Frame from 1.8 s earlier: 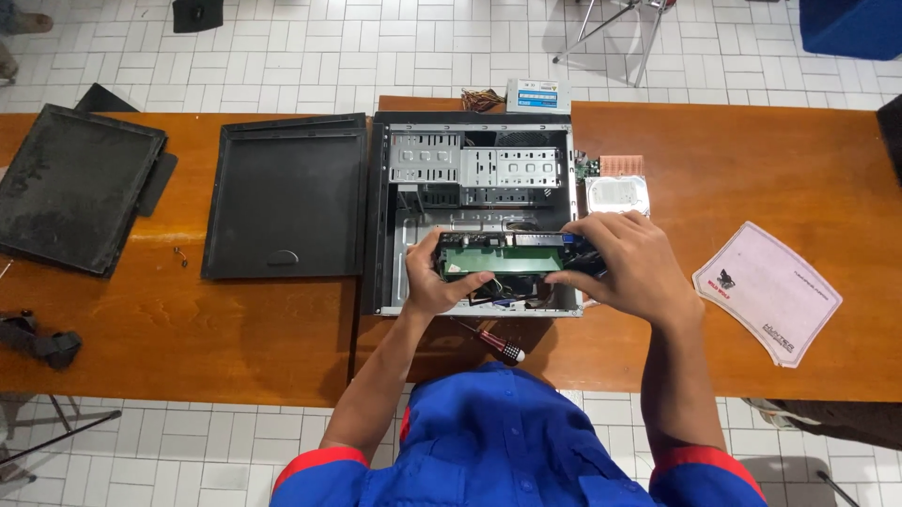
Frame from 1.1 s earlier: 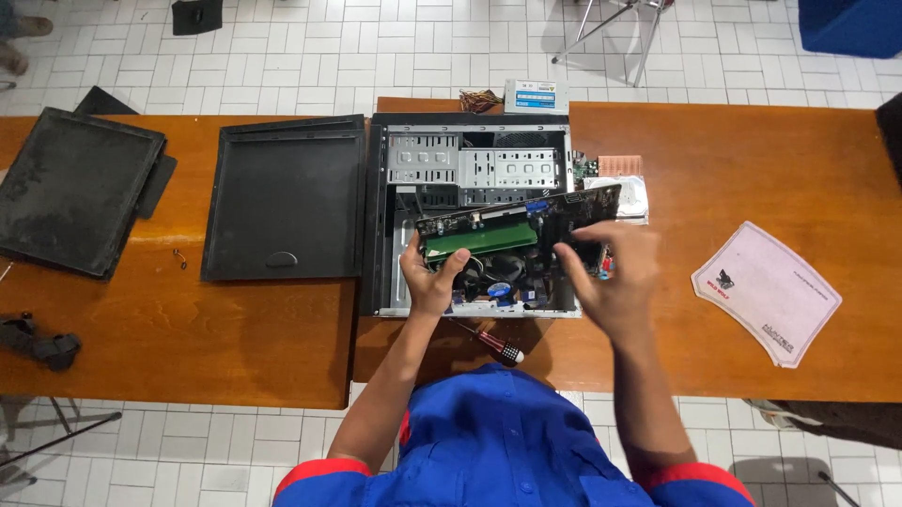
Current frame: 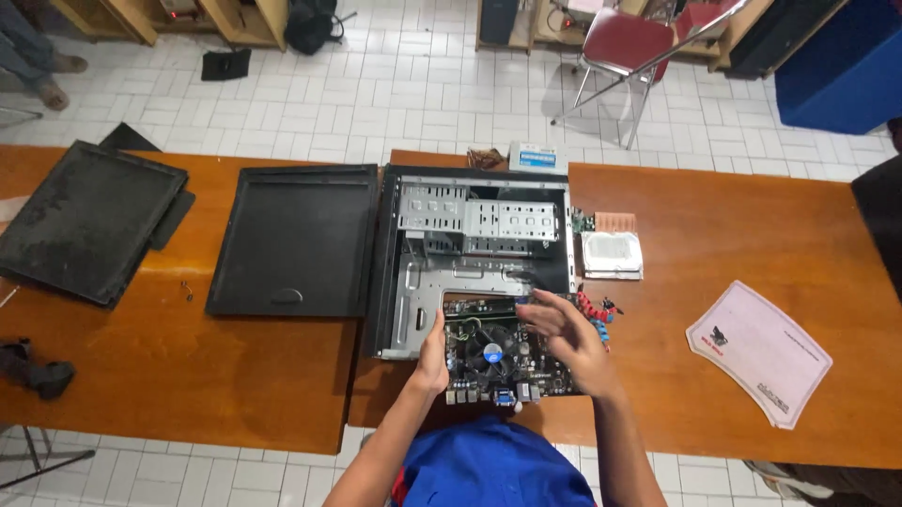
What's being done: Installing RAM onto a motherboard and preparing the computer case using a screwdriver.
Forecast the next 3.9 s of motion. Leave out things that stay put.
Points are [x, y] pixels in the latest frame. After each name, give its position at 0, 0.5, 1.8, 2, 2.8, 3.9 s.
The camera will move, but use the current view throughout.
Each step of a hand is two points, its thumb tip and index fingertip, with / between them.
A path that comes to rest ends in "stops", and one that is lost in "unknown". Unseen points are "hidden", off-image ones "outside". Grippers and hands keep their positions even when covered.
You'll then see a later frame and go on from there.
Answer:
left hand: [440, 308]/[436, 314] [450, 306]/[448, 314] [450, 301]/[446, 306] [450, 303]/[446, 306] [443, 300]/[456, 299] [460, 289]/[457, 292]
right hand: [552, 341]/[538, 290] [540, 323]/[570, 298] [535, 324]/[563, 300] [535, 319]/[560, 298] [541, 311]/[567, 295] [539, 309]/[566, 295]

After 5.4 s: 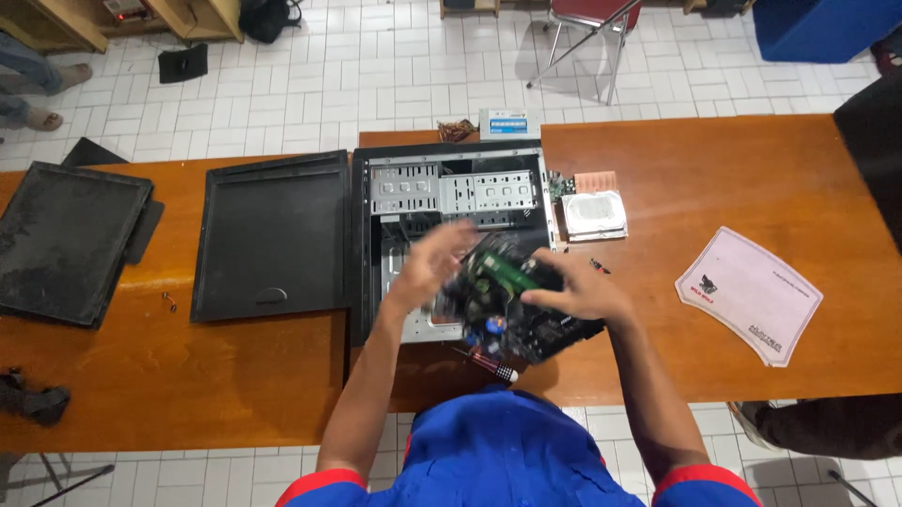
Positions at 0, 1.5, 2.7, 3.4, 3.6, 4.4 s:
black motherboard with CPU fan and green RAM: [519, 300] [518, 269] [504, 311] [496, 314] [493, 309] [503, 284]
left hand: [463, 265]/[476, 229] [463, 282]/[457, 255] [468, 313]/[461, 294] [467, 310]/[461, 293] [466, 304]/[462, 289] [386, 258]/[448, 240]
right hand: [523, 295]/[518, 276] [562, 240]/[569, 227] [537, 261]/[541, 262] [539, 266]/[541, 269] [539, 262]/[539, 263] [563, 258]/[556, 252]

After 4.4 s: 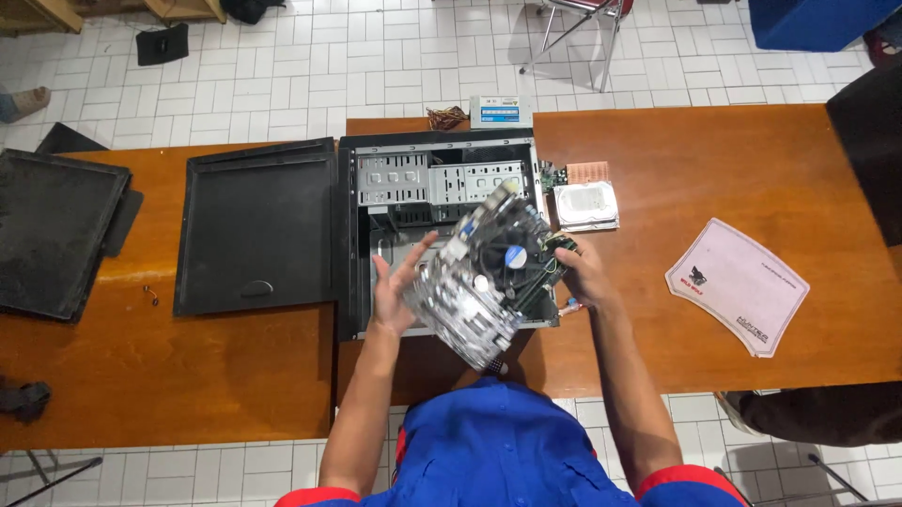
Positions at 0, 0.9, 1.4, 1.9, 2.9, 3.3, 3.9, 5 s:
black motherboard with CPU fan and green RAM: [490, 276] [473, 240] [463, 245] [462, 254] [475, 266] [472, 265] [466, 261] [459, 262]
left hand: [369, 252]/[434, 232] [472, 274]/[452, 267] [460, 265]/[445, 267] [455, 282]/[437, 268] [461, 305]/[452, 291] [459, 303]/[442, 285] [451, 286]/[427, 261] [439, 283]/[419, 266]
right hand: [552, 250]/[545, 244] [527, 259]/[524, 254] [531, 268]/[525, 269] [518, 267]/[524, 258] [524, 273]/[533, 261] [523, 274]/[531, 263] [505, 280]/[530, 257] [517, 282]/[529, 259]

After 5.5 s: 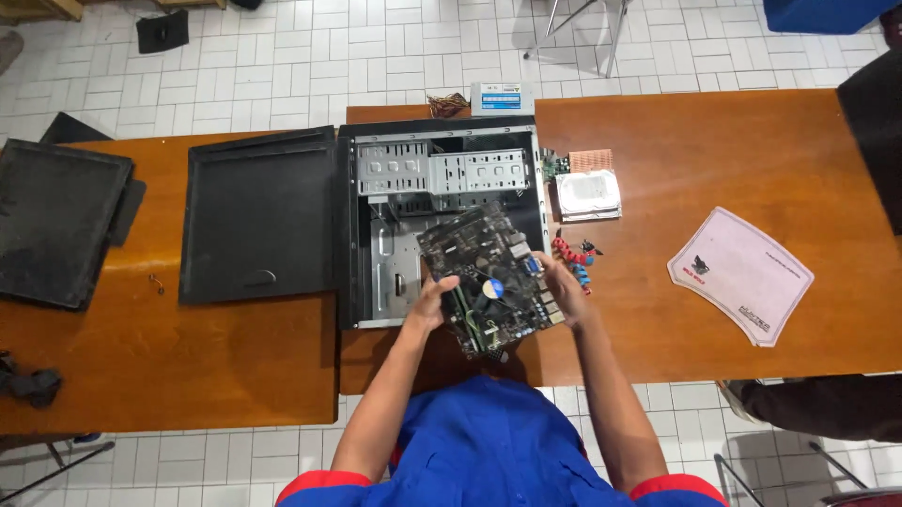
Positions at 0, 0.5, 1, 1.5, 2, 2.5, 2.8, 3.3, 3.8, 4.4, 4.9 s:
black motherboard with CPU fan and green RAM: [489, 282] [488, 269] [483, 231] [521, 241] [524, 258] [521, 257] [528, 258] [528, 258] [520, 256] [495, 258] [485, 258]
left hand: [464, 275]/[464, 257] [440, 263]/[449, 265] [411, 255]/[446, 256] [413, 251]/[458, 248] [415, 251]/[458, 249] [415, 250]/[458, 248] [415, 251]/[457, 249] [412, 249]/[458, 245] [413, 252]/[457, 249] [426, 258]/[463, 258] [471, 279]/[462, 264]
right hand: [558, 256]/[529, 248] [508, 286]/[521, 261] [491, 269]/[520, 235] [514, 263]/[490, 246] [480, 273]/[483, 276] [473, 269]/[480, 278] [482, 267]/[465, 258] [497, 271]/[462, 254] [517, 274]/[476, 252] [511, 281]/[528, 262] [498, 272]/[517, 257]

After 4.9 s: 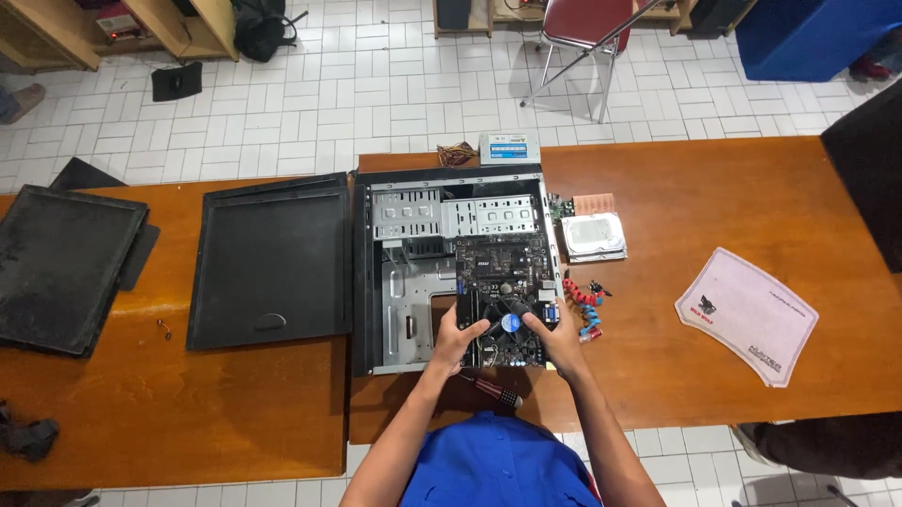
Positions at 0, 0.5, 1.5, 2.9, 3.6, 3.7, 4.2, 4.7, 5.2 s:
black motherboard with CPU fan and green RAM: [507, 300] [509, 302] [511, 300] [639, 319] [666, 365] [665, 360] [649, 342] stops
left hand: [495, 321]/[484, 306] [499, 328]/[482, 299] [499, 328]/[473, 283] [451, 295]/[482, 295] [451, 292]/[480, 293] [451, 292]/[480, 292] [450, 291]/[480, 291] [453, 291]/[483, 293] [457, 293]/[485, 297]
right hand: [521, 314]/[538, 298] [526, 312]/[538, 300] [527, 308]/[538, 307] [674, 328]/[647, 325] [672, 368]/[690, 374] [667, 364]/[687, 370] [658, 355]/[678, 357] [653, 356]/[676, 370] [657, 354]/[703, 359]

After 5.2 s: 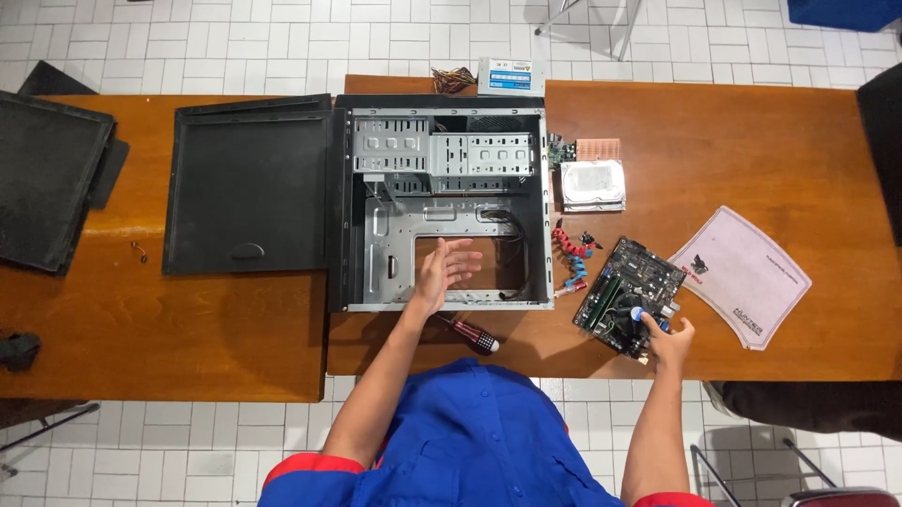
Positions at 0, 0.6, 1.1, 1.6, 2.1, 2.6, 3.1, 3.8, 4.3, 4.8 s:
left hand: [440, 235]/[471, 242] [349, 216]/[329, 182] [344, 210]/[333, 183] [346, 211]/[334, 184] [344, 212]/[333, 185] [431, 282]/[432, 265] [432, 309]/[429, 313] [426, 309]/[421, 308] [431, 307]/[426, 311] [425, 306]/[415, 301]
right hand: [641, 311]/[687, 318] [539, 206]/[572, 181] [516, 214]/[545, 173] [518, 216]/[542, 174] [439, 302]/[460, 299] [444, 306]/[457, 302] [439, 310]/[446, 304] [444, 308]/[443, 304] [437, 304]/[444, 303] [446, 302]/[447, 298]

